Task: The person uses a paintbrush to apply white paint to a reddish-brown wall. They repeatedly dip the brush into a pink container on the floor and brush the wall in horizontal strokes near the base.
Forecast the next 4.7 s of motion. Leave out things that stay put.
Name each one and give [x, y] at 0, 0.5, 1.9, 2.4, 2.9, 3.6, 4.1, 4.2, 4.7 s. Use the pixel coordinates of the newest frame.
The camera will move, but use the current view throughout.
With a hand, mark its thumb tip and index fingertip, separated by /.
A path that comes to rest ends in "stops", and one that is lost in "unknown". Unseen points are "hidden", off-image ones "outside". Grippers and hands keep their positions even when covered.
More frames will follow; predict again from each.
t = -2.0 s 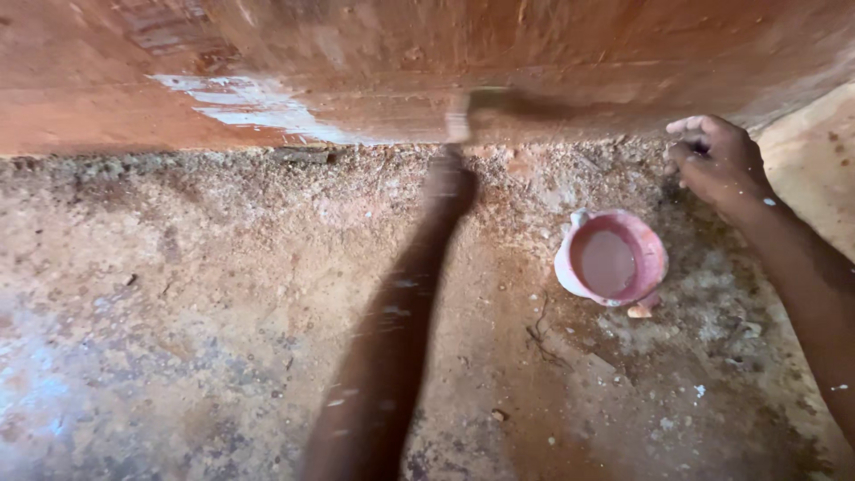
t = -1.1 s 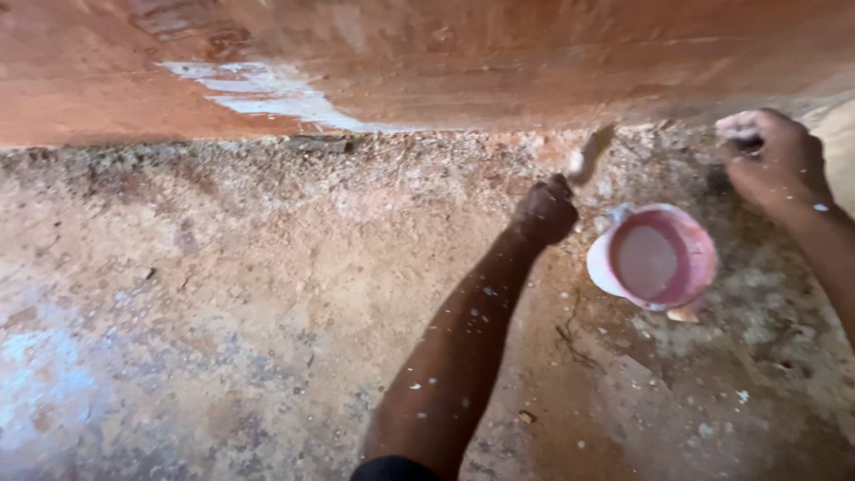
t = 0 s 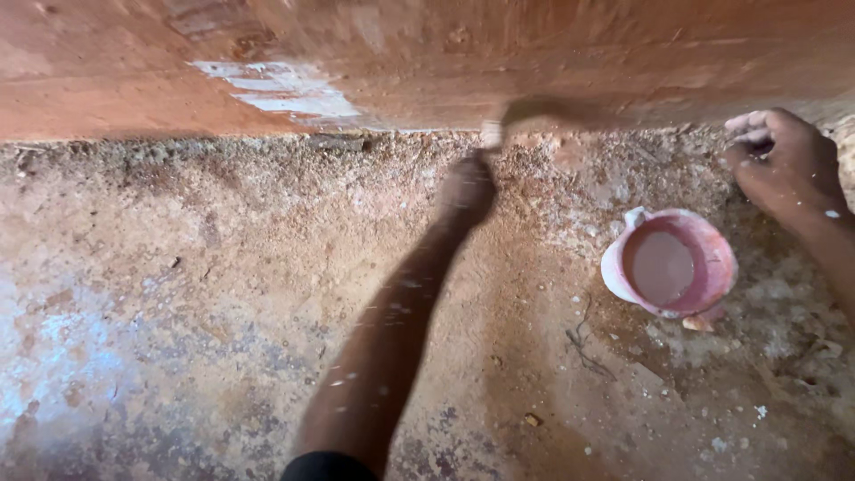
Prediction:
paintbrush: [493, 132] [300, 112] [530, 152] [247, 149] [516, 132] [675, 267] stops
left hand: [477, 157]/[483, 168] [323, 141]/[324, 148] [496, 181]/[495, 166] [277, 174]/[275, 175] [493, 167]/[495, 160] [646, 265]/[636, 255] [637, 267]/[634, 236] [637, 260]/[633, 235] [650, 288]/[637, 233]
right hand: [734, 146]/[740, 132] [735, 149]/[741, 133] [719, 160]/[727, 142] [722, 164]/[729, 149] [728, 174]/[725, 140] [739, 197]/[741, 175] [727, 203]/[723, 180] [728, 201]/[724, 178] [739, 194]/[731, 169]

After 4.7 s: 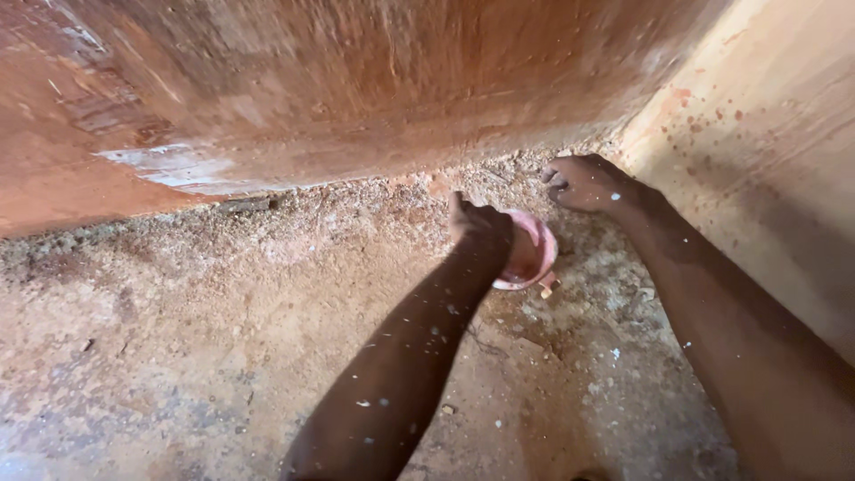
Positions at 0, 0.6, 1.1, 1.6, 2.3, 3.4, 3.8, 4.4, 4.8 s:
paintbrush: [518, 251] [476, 221] [459, 92] [207, 161] [544, 113] [526, 79] [286, 81] [417, 29] [421, 3]
left hand: [506, 271]/[491, 234] [445, 220]/[430, 224] [428, 142]/[422, 141] [221, 202]/[220, 207] [551, 157]/[538, 152] [515, 133]/[501, 113] [305, 133]/[301, 129] [428, 78]/[414, 75] [409, 65]/[411, 67]
right hand: [555, 194]/[547, 178] [571, 130]/[572, 121] [583, 112]/[592, 110] [531, 121]/[540, 114] [594, 95]/[599, 91] [525, 191]/[526, 181] [514, 178]/[513, 170] stops

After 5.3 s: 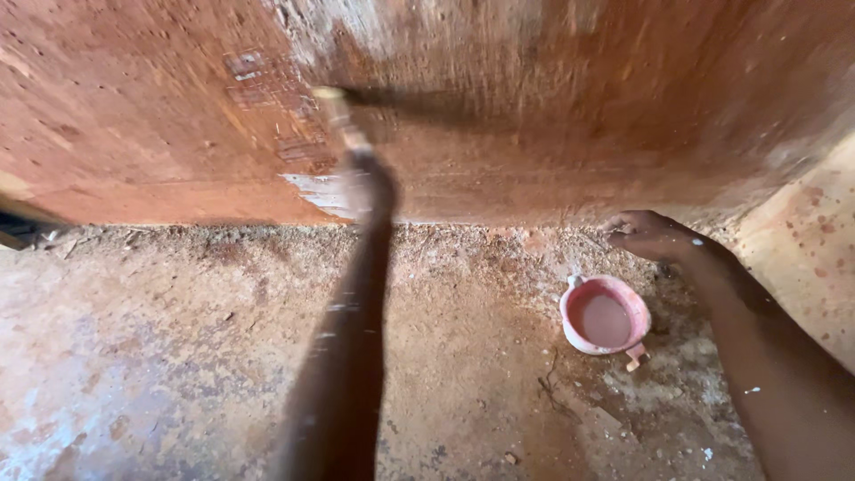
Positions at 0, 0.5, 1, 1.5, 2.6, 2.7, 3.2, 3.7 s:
paintbrush: [343, 124] [653, 84] [263, 118] [686, 110] hidden hidden [609, 308] [541, 186]
left hand: [366, 152]/[368, 164] [622, 130]/[614, 113] [305, 142]/[293, 138] [647, 166]/[651, 133] [606, 311]/[607, 302] [605, 311]/[605, 301] [591, 293]/[577, 286] [499, 195]/[508, 205]
right hand: [607, 244]/[606, 231] [619, 244]/[617, 230] [600, 243]/[599, 230] [665, 222]/[672, 224] [643, 230]/[663, 229] [643, 228]/[659, 227] [649, 223]/[662, 223] [641, 219]/[662, 206]

